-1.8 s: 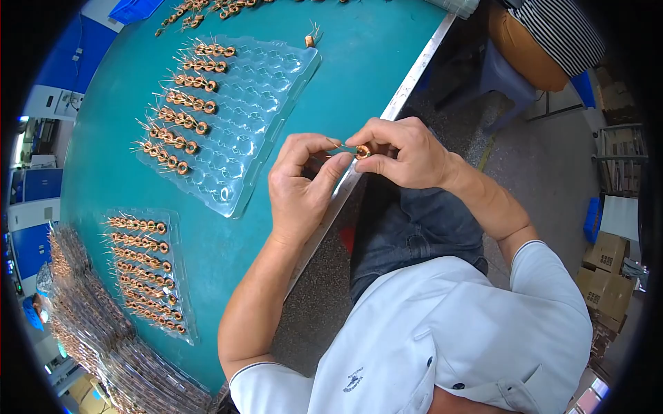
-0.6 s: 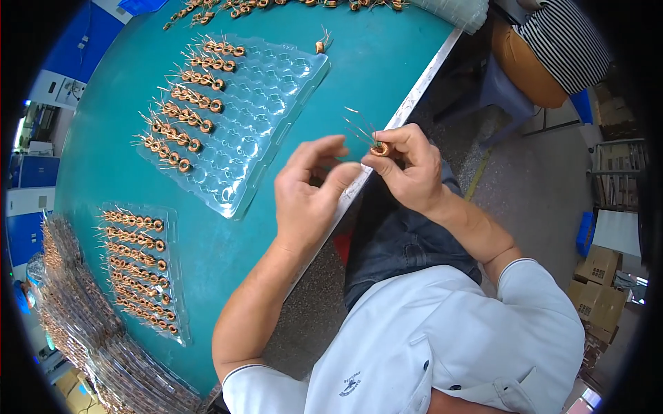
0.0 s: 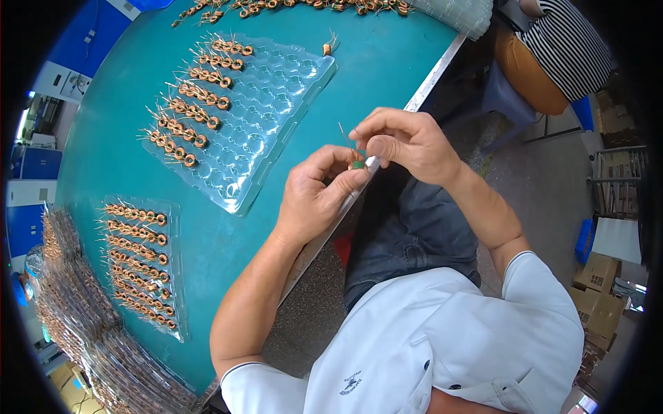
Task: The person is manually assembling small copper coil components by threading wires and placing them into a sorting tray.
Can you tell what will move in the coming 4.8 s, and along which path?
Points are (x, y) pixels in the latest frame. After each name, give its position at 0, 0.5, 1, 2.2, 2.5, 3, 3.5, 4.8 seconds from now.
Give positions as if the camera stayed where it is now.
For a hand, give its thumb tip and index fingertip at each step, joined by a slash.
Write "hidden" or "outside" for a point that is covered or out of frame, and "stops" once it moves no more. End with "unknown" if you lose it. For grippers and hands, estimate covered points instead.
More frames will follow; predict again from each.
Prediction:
copper wire coil: (357, 166) (357, 173) (342, 151) (326, 140) (310, 122) (233, 84) stops
copper wire coil: (326, 49) (326, 49) (326, 49) (326, 49) (326, 49) (329, 43) (333, 36) (347, 131)
left hand: (364, 170)/(358, 161) (364, 180)/(355, 175) (348, 155)/(343, 148) (331, 145)/(327, 146) (322, 136)/(319, 127) (314, 145)/(301, 123) (310, 140)/(296, 117) (351, 158)/(337, 135)
right hand: (368, 147)/(355, 136) (360, 144)/(364, 136) (356, 151)/(349, 142) (341, 112)/(333, 102) (296, 105)/(300, 111) (247, 51)/(246, 43) (336, 35)/(333, 45) (350, 132)/(341, 120)

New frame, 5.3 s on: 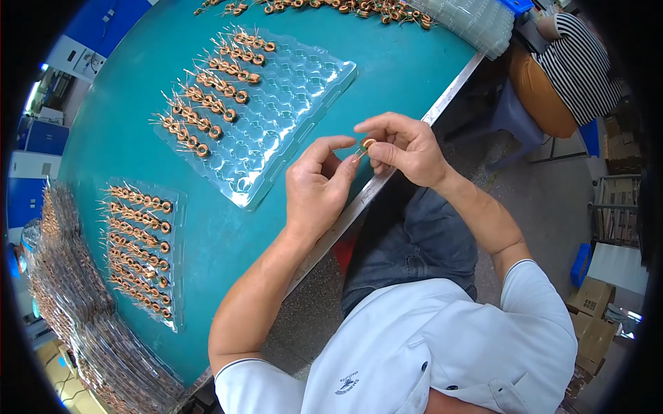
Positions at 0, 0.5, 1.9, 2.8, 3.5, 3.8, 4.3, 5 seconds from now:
copper wire coil: (369, 145) (364, 142) (353, 135) (347, 151) (347, 158) (333, 148) (333, 134) (339, 146)
left hand: (356, 164)/(350, 148) (348, 155)/(341, 145) (348, 152)/(326, 125) (350, 158)/(346, 147) (355, 167)/(352, 156) (336, 153)/(338, 140) (312, 135)/(317, 121) (321, 134)/(326, 131)
right hand: (370, 148)/(359, 135) (366, 148)/(356, 135) (360, 140)/(358, 127) (347, 131)/(335, 121) (347, 140)/(354, 141) (341, 122)/(340, 119) (336, 139)/(331, 123) (344, 153)/(339, 142)

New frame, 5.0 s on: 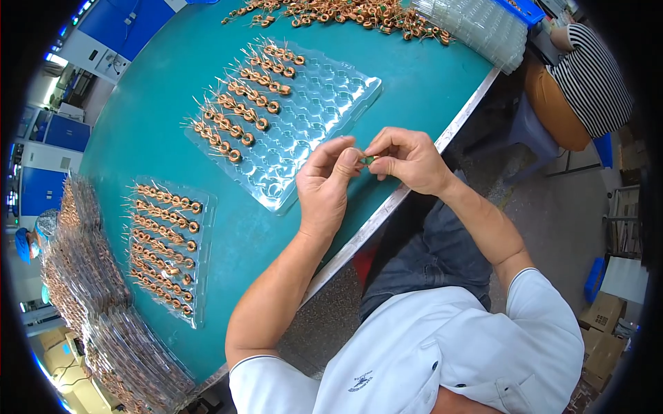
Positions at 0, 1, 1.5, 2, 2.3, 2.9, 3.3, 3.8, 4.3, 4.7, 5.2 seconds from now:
copper wire coil: (368, 160) (297, 77) stops
copper wire coil: hidden hidden hidden (387, 30) (388, 29) (405, 69) (393, 136) (383, 153) (384, 148) (381, 160) (383, 155)
right hand: (371, 167)/(367, 156) (291, 76)/(290, 67) (299, 71)/(303, 70) (386, 37)/(393, 28) (385, 38)/(390, 30) (409, 66)/(397, 61) (397, 133)/(386, 125) (386, 154)/(374, 143) (383, 153)/(377, 142) (381, 167)/(378, 158) (385, 161)/(377, 147)

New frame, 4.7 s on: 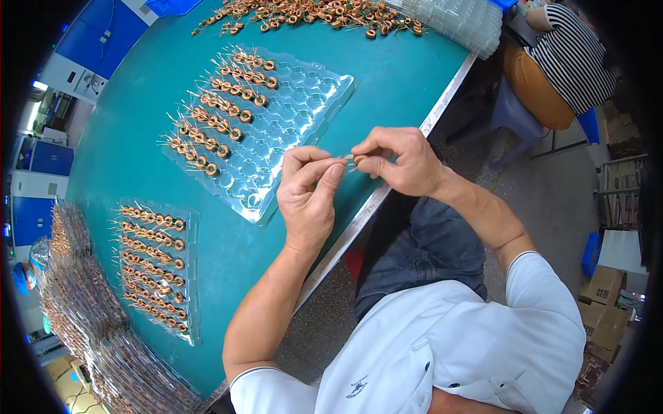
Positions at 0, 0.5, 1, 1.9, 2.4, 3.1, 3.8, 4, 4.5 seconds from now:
copper wire coil: (360, 159) (362, 154) (371, 168) (387, 159) (383, 166) (383, 170) (392, 159) (383, 164) (360, 177)
left hand: (344, 166)/(343, 161) (349, 162)/(347, 160) (354, 175)/(349, 176) (368, 179)/(349, 149) (369, 183)/(365, 171) (367, 182)/(365, 171) (351, 169)/(345, 158) (375, 182)/(366, 157) (373, 185)/(367, 168)
right hand: (361, 166)/(358, 157) (364, 160)/(355, 146) (368, 177)/(363, 165) (385, 144)/(382, 151) (379, 168)/(371, 159) (378, 186)/(378, 163) (376, 174)/(384, 152) (365, 179)/(372, 155) (371, 162)/(360, 150)

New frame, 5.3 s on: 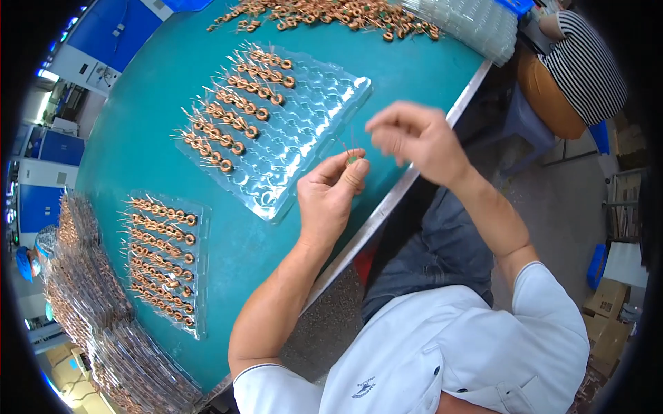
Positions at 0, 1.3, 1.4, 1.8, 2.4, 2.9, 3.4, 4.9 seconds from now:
copper wire coil: (353, 160) (300, 66) stops
copper wire coil: (388, 35) (394, 33) (387, 56) (372, 154) (382, 163) (387, 146) (391, 154) (373, 165)
left hand: (366, 161)/(363, 154) (358, 159)/(351, 137) (355, 160)/(345, 138) (361, 156)/(364, 157) (362, 159)/(347, 145) (358, 161)/(347, 143) (366, 166)/(363, 156) (378, 172)/(375, 157)
right hand: (381, 128)/(374, 125) (395, 35)/(395, 35) (394, 49)/(384, 53) (378, 150)/(366, 145) (377, 169)/(372, 155) (379, 151)/(372, 137) (385, 141)/(365, 131) (391, 171)/(388, 143)

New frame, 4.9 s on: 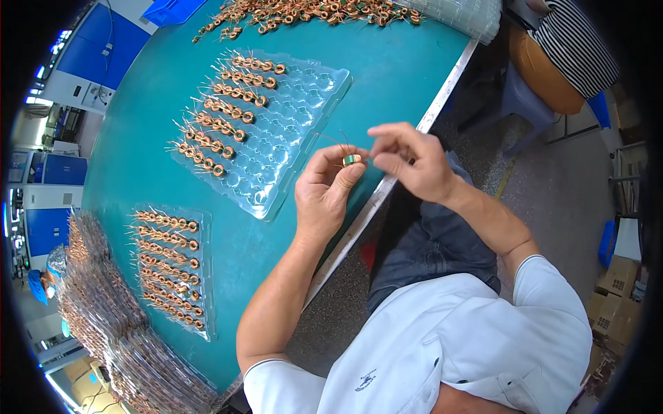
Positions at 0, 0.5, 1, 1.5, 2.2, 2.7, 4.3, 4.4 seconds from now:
copper wire coil: (351, 159) (355, 174) (331, 157) (359, 157) (366, 164) (377, 167) (292, 78) (292, 78)
left hand: (360, 166)/(357, 151) (369, 178)/(361, 170) (339, 158)/(334, 146) (332, 153)/(334, 149) (335, 156)/(341, 149) (338, 156)/(341, 151) stops
right hand: (374, 164)/(367, 136) (359, 159)/(362, 151) (348, 165)/(344, 138) (361, 163)/(354, 148) (369, 166)/(366, 159) (381, 167)/(374, 160) (295, 62)/(294, 53) (296, 55)/(294, 45)

